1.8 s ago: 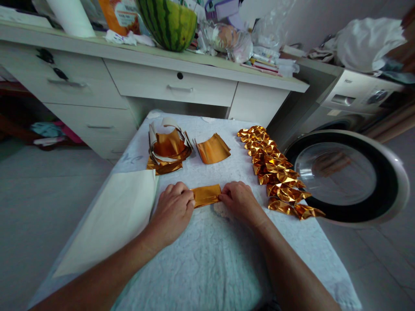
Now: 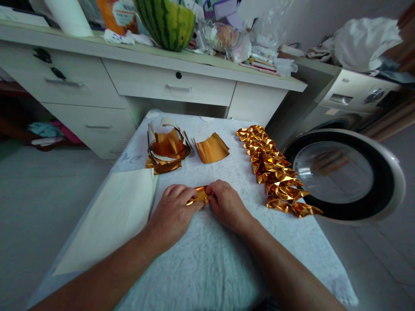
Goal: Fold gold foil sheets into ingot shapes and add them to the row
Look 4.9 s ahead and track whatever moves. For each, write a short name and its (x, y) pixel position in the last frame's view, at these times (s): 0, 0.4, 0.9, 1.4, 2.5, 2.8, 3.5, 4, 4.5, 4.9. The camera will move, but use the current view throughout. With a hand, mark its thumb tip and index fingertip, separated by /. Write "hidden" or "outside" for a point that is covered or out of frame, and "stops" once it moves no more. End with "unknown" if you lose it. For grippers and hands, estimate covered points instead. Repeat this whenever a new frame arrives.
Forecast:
gold foil sheet with white backing: (202, 194) (200, 194) (202, 195) (202, 195) (205, 195) (204, 196) (205, 186) (194, 182) (199, 181) (199, 189)
left hand: (197, 206)/(204, 205) (191, 211)/(196, 211) (185, 220)/(194, 212) (183, 220)/(192, 212) (193, 205)/(192, 207) (192, 202)/(195, 180) (188, 196)/(187, 183) (201, 200)/(199, 192) (187, 188)/(188, 188) (188, 187)/(186, 183)
right hand: (213, 197)/(207, 197) (201, 199)/(207, 194) (206, 199)/(211, 184) (219, 196)/(220, 175) (217, 197)/(218, 193) (218, 196)/(220, 196) (218, 186)/(223, 189) (204, 201)/(198, 191) (215, 185)/(221, 176) (212, 186)/(213, 188)

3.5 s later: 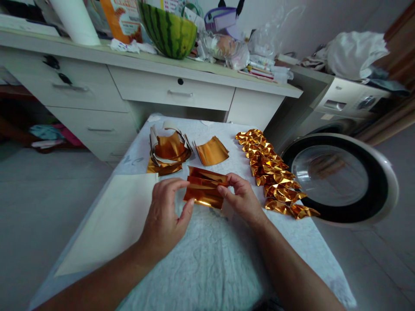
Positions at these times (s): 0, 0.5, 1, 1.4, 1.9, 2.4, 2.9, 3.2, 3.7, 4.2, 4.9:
gold foil sheet with white backing: (206, 187) (195, 184) (200, 183) (200, 191) (201, 199) (204, 201) (209, 202) (209, 204) (207, 203) (205, 199) (204, 200)
left hand: (189, 198)/(188, 184) (201, 201)/(200, 193) (188, 190)/(189, 190) (189, 188)/(187, 185) (186, 197)/(185, 182) (191, 204)/(199, 202) (195, 211)/(209, 204) (207, 221)/(211, 202) (205, 220)/(208, 205) (200, 206)/(202, 211) (196, 203)/(199, 205)
right hand: (218, 188)/(223, 190) (205, 202)/(199, 192) (215, 187)/(220, 178) (212, 187)/(213, 189) (216, 191)/(218, 190) (217, 192)/(216, 193) (224, 195)/(214, 196) (227, 206)/(212, 203) (217, 213)/(213, 212) (214, 200)/(214, 207) (211, 194)/(211, 198)

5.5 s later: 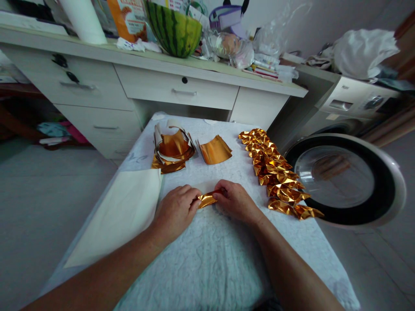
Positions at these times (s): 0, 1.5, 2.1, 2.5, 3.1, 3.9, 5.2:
left hand: (198, 200)/(200, 201) (197, 198)/(193, 185) (200, 199)/(200, 189) (201, 199)/(202, 191) (204, 200)/(206, 193) stops
right hand: (216, 195)/(215, 197) (219, 195)/(220, 198) (222, 197)/(223, 200) (223, 196)/(223, 200) (225, 198)/(225, 202) (223, 200)/(223, 204) (223, 196)/(224, 202)

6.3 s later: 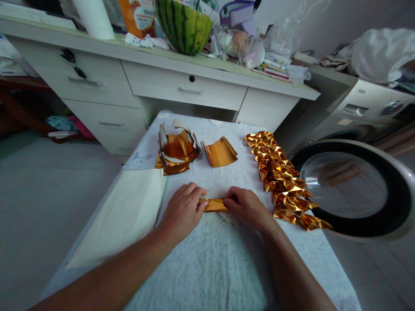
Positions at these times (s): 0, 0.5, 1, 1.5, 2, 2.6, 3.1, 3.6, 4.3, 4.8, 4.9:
left hand: (203, 200)/(206, 197) (206, 202)/(209, 204) (203, 216)/(212, 210) (207, 230)/(210, 211) (204, 230)/(205, 211) (204, 230)/(203, 212) (205, 227)/(203, 213) (202, 216)/(206, 212) (205, 200)/(210, 194) (211, 212)/(215, 210) (212, 212)/(214, 213)
right hand: (226, 200)/(227, 205) (231, 202)/(232, 197) (230, 201)/(229, 202) (219, 202)/(221, 204) (207, 206)/(220, 202) (232, 205)/(238, 196) (229, 211)/(228, 207) (222, 207)/(221, 209) (224, 207)/(221, 208) (220, 211)/(214, 212) (219, 211)/(216, 212)

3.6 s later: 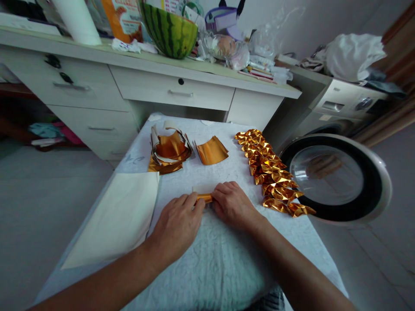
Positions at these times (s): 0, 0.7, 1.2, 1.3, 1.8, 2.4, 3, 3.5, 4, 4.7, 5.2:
left hand: (196, 211)/(201, 207) (198, 195)/(204, 190) (205, 207)/(208, 205) (206, 207)/(208, 207) (204, 203)/(204, 207) (203, 202)/(203, 205) (201, 202)/(202, 205) (200, 202)/(202, 204) (202, 203)/(211, 199) stops
right hand: (216, 201)/(214, 203) (217, 201)/(215, 202) (214, 205)/(208, 206) (213, 205)/(210, 206) (214, 202)/(214, 204) (214, 200)/(216, 203) (214, 198)/(216, 203) (214, 199)/(215, 202) (215, 198)/(216, 191) (214, 200)/(217, 174) (225, 200)/(222, 172)

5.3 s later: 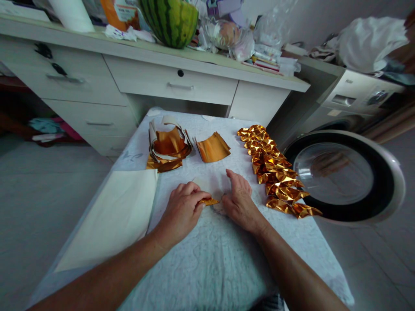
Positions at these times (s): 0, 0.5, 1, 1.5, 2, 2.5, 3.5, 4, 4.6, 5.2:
gold foil sheet with white backing: (209, 200) (201, 195) (204, 190) (204, 185) (203, 185) (209, 188) (209, 194) (205, 197) stops
left hand: (202, 202)/(212, 198) (200, 200)/(198, 173) (200, 199)/(198, 167) (199, 188)/(197, 176) (202, 195)/(196, 174) (196, 207)/(206, 186) (204, 214)/(211, 215) (201, 211)/(199, 215) (199, 207)/(198, 213) (197, 207)/(197, 212)
right hand: (226, 198)/(224, 173) (215, 200)/(217, 185) (213, 204)/(214, 191) (215, 193)/(222, 176) (215, 191)/(220, 191) (219, 187)/(225, 188) (216, 201)/(208, 205) (211, 211)/(209, 212) (209, 206)/(209, 209) (208, 204)/(210, 208)

